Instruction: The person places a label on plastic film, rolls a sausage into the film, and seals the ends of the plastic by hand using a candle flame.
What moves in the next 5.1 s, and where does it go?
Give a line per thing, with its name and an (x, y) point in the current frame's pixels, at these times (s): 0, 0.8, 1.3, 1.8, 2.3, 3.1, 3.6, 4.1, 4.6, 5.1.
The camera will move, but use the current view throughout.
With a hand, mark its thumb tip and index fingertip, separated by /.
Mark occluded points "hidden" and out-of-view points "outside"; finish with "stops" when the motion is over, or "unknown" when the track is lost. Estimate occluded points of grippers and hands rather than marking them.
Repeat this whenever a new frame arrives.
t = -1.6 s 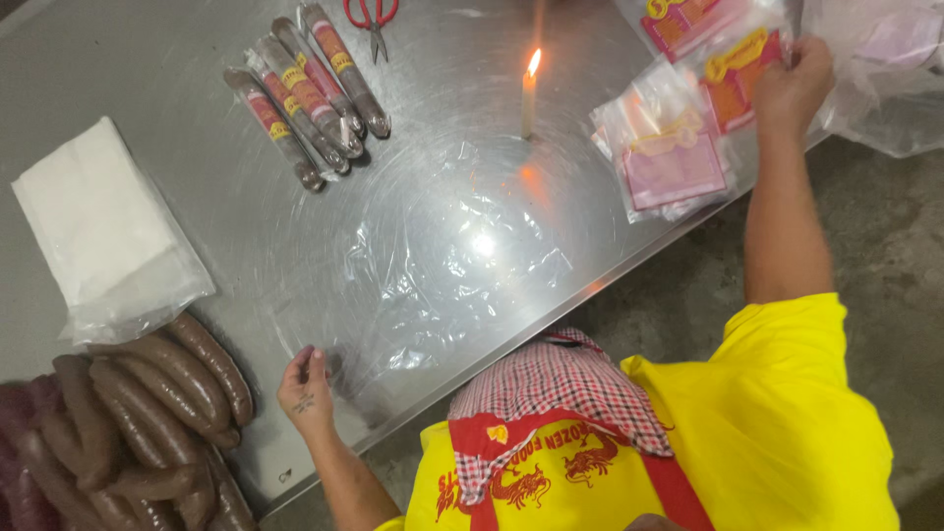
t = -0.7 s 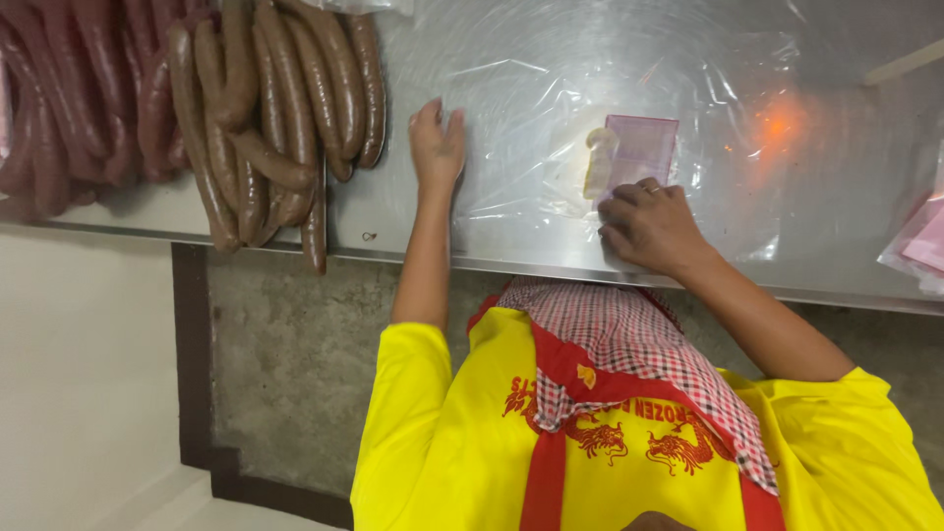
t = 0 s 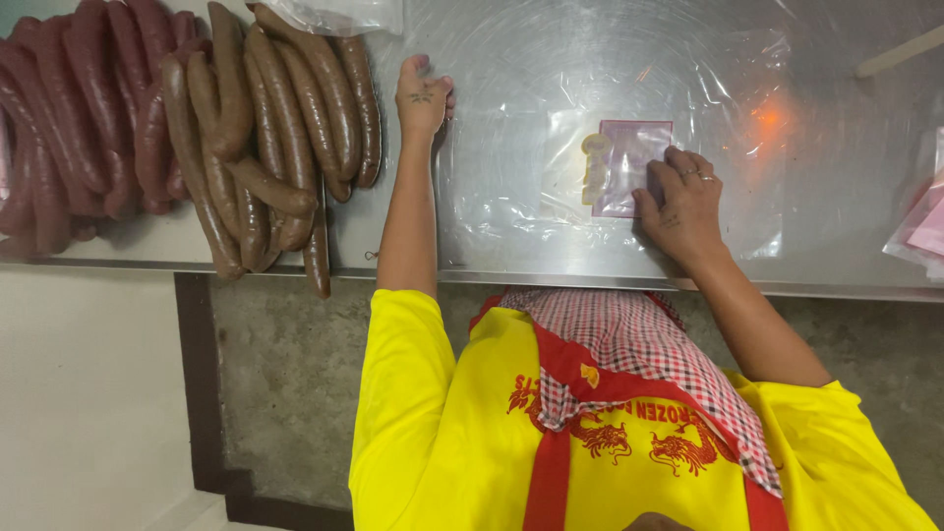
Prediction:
brown sausage: (248, 174) (248, 174) (229, 171) (209, 165) (554, 176) (598, 208) (613, 213) (607, 216) (592, 211) (591, 213)
left hand: (446, 80)/(426, 60) (363, 35)/(356, 25) (276, 161)/(224, 166) (230, 168)/(228, 171) (507, 224)/(487, 173) (588, 227)/(586, 188) (600, 226)/(594, 213) (574, 248)/(589, 212) (516, 226)/(530, 196) (510, 202)/(510, 201)
right hand: (639, 196)/(651, 164) (631, 194)/(629, 174) (663, 188)/(667, 163) (705, 166)/(717, 145) (635, 197)/(652, 133) (637, 229)/(631, 204) (708, 266)/(707, 248) (718, 207)/(727, 208) (653, 233)/(649, 206) (653, 223)/(648, 203)

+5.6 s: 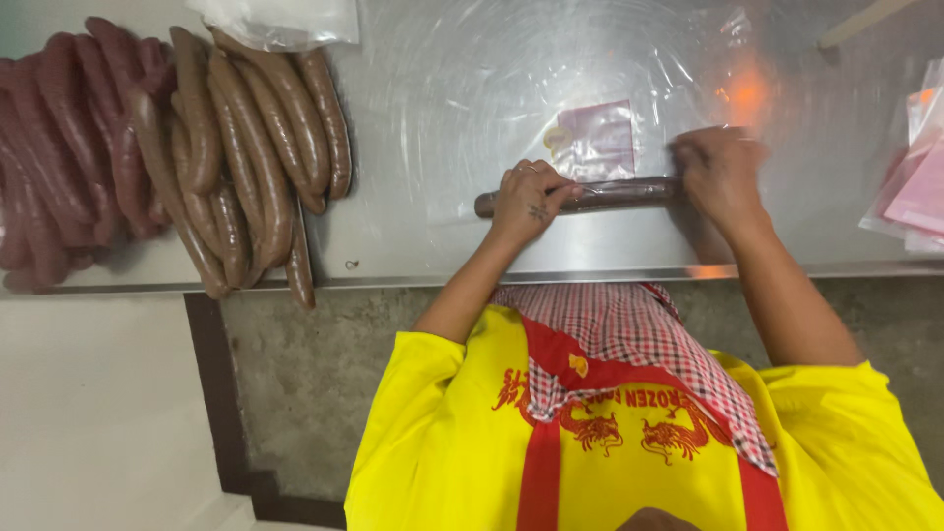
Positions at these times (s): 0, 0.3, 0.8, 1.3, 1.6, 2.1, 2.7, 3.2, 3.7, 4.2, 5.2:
pink and yellow label: (592, 142) (592, 142) (592, 134) (589, 134) (581, 131) (585, 122) (587, 68) (585, 40) (599, 73) (680, 110) outside
clear plastic film sheet: (597, 130) (601, 119) (605, 110) (600, 109) (594, 106) (597, 96) (584, 52) (606, 17) (631, 64) (700, 96) outside
brown sausage: (590, 195) (593, 187) (593, 163) (593, 151) (588, 147) (590, 124) (584, 73) (597, 46) (609, 79) (662, 94) outside
left hand: (579, 190)/(573, 190) (575, 171)/(567, 174) (582, 168)/(565, 152) (497, 150)/(491, 140) (523, 172)/(533, 147) (544, 122)/(513, 107) (501, 23)/outside (551, 65)/(552, 36) (541, 95)/(553, 58) outside (811, 69)/(811, 46)
right hand: (684, 151)/(671, 148) (603, 195)/(609, 177) (611, 137)/(625, 140) (587, 160)/(609, 139) (579, 152)/(606, 131) (617, 88)/(638, 88) outside (599, 70)/(604, 21) (629, 93)/(630, 73) (649, 160)/(650, 137) (924, 88)/outside

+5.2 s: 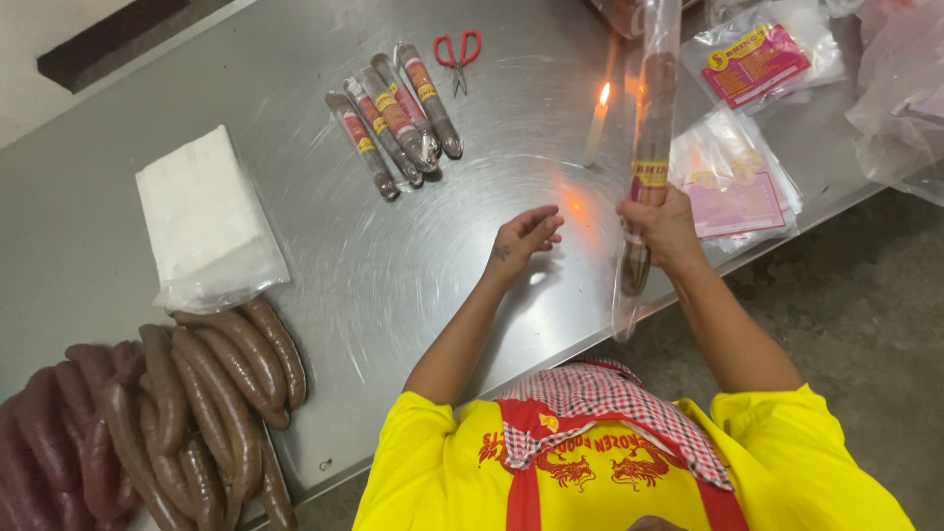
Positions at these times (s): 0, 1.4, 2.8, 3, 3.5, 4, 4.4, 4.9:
pink and yellow label: (649, 183) (640, 186) (588, 236) (587, 229) (642, 135) (636, 98) (599, 137) (546, 193)
clear plastic film sheet: (651, 159) (641, 161) (580, 218) (579, 214) (642, 134) (632, 118) (571, 171) (550, 200)
brown sausage: (649, 170) (640, 176) (582, 225) (581, 216) (642, 134) (632, 118) (571, 171) (550, 200)
left hand: (553, 222)/(555, 209) (560, 202)/(573, 216) (481, 144)/(517, 125) (560, 159)/(564, 150) (526, 170)/(534, 168) (503, 166)/(516, 165) (588, 234)/(570, 193) (435, 183)/(451, 147)
right hand: (621, 207)/(631, 197) (615, 208)/(625, 203) (568, 265)/(576, 249) (585, 269)/(580, 239) (617, 177)/(629, 159) (608, 142)/(619, 126) (550, 262)/(570, 178) (571, 238)/(546, 236)

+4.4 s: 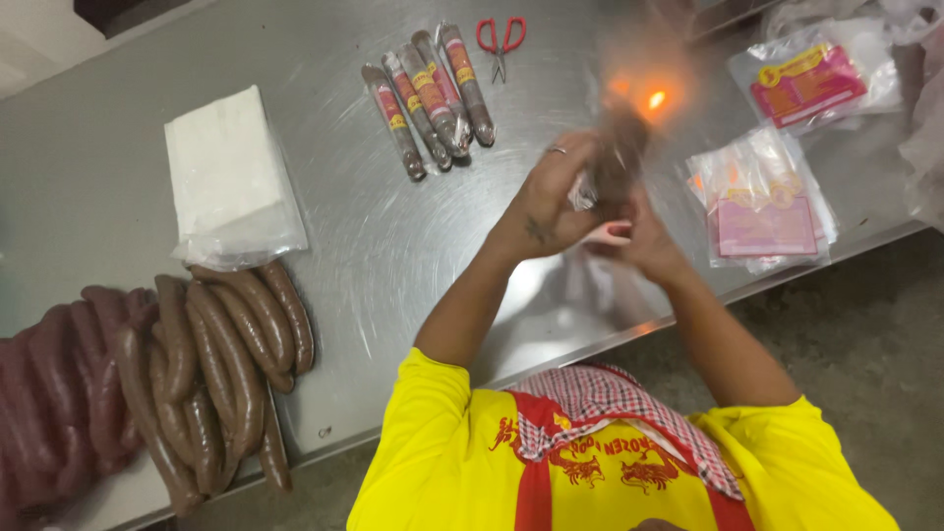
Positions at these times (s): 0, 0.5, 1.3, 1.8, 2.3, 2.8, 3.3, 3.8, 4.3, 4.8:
pink and yellow label: (643, 133) (585, 180) (681, 160) (669, 132) (620, 160) (574, 218) (519, 244) (514, 281) (465, 305) (468, 317)
clear plastic film sheet: (617, 159) (588, 187) (679, 173) (669, 143) (622, 170) (579, 227) (536, 246) (529, 276) (483, 304) (490, 315)
brown sausage: (617, 159) (588, 187) (679, 173) (669, 143) (622, 170) (579, 227) (536, 246) (529, 276) (483, 304) (490, 315)
left hand: (627, 222)/(615, 178) (474, 155)/(493, 123) (522, 163)/(539, 159) (508, 167)/(531, 165) (505, 131)/(533, 115) (451, 125)/(469, 100) (433, 256)/(433, 239) (427, 311)/(415, 301) (381, 293)/(377, 323) (386, 303)/(379, 332)
right hand: (578, 249)/(610, 169) (604, 228)/(578, 223) (672, 194)/(671, 199) (668, 158)/(661, 166) (630, 186)/(606, 189) (583, 255)/(580, 249) (611, 279)/(613, 250) (615, 231)/(613, 236) (588, 331)/(586, 282) (586, 325)/(591, 291)

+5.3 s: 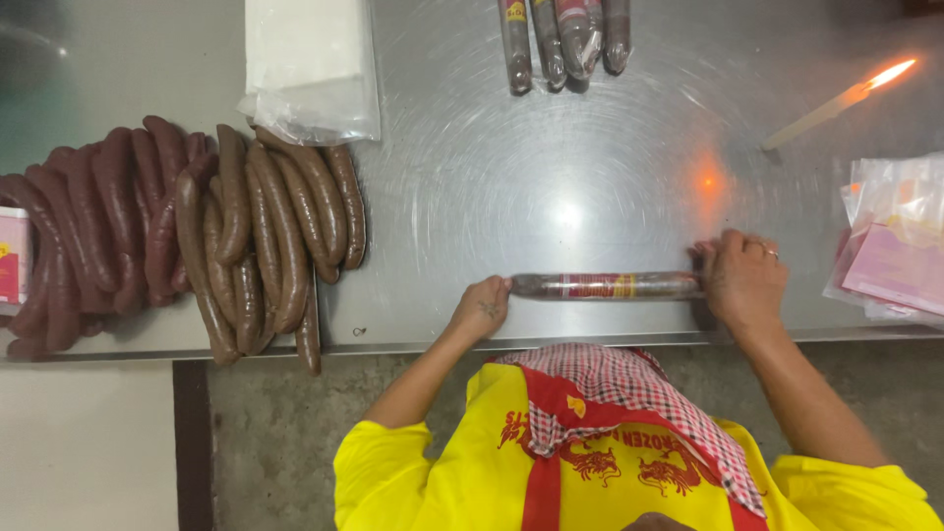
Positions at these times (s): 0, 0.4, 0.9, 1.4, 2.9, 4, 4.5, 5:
pink and yellow label: (599, 286) (602, 218) (594, 163) (719, 249) (905, 224) (897, 221) (882, 258) outside
clear plastic film sheet: (608, 286) (617, 218) (627, 163) (723, 259) (901, 265) (892, 266) (862, 292) outside
brown sausage: (608, 286) (617, 218) (627, 163) (723, 259) (901, 265) (892, 266) (872, 297) outside
left hand: (510, 283)/(503, 298) (509, 212)/(502, 222) (520, 160)/(511, 170) (660, 118)/(654, 136) (877, 51)/(891, 40) (882, 58)/(892, 41) (842, 154)/(838, 143) (711, 291)/(712, 241)
right hand: (701, 247)/(726, 242) (610, 148)/(645, 114) (570, 163)/(610, 105) (727, 230)/(692, 248) (916, 242)/(877, 236) (919, 239)/(867, 239) (881, 271)/(839, 266) outside

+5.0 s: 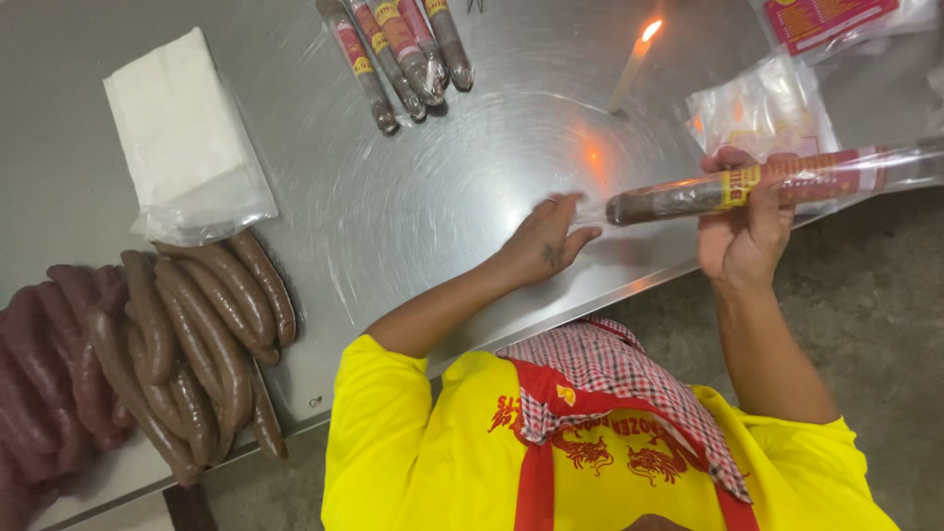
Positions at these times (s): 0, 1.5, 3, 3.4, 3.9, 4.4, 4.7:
pink and yellow label: (789, 180) hidden (681, 222) (739, 183) (750, 136) stops
clear plastic film sheet: (774, 183) (686, 259) (662, 189) (715, 158) (728, 115) stops
brown sausage: (774, 183) (689, 256) (662, 189) (715, 158) (728, 115) stops
left hand: (595, 236)/(582, 194) (652, 271)/(665, 310) (632, 126)/(620, 150) (633, 82)/(629, 81) (643, 7)/(639, 20) (645, 1)/(638, 17) outside/(641, 11)
right hand: (781, 173)/(767, 164) (629, 290)/(648, 240) (639, 260)/(651, 212) (709, 207)/(729, 173) (729, 172)/(773, 131) (728, 176)/(771, 136) (734, 175)/(768, 140)

